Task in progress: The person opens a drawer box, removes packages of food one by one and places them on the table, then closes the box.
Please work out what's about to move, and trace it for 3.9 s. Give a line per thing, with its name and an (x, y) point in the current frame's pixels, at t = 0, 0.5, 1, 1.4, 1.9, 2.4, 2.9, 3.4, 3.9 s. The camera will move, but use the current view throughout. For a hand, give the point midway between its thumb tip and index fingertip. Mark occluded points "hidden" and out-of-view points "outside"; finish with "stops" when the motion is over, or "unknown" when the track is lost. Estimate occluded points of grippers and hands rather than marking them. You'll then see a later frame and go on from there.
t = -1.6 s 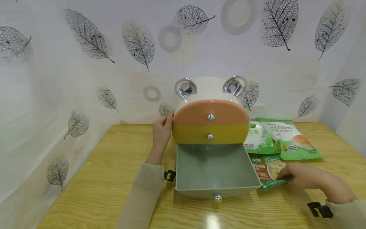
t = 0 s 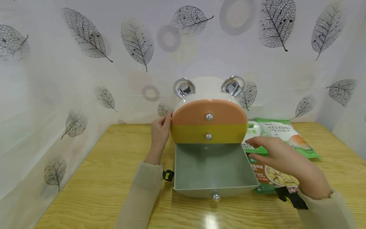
grey-green drawer with silver knob: (214, 171) (214, 171) (214, 171) (214, 171) (214, 171) (212, 164) (210, 157) (208, 152) (207, 151)
right hand: (248, 151) (242, 153) (231, 181) (221, 210) (217, 210) (215, 193) (211, 175) (209, 164) (208, 159)

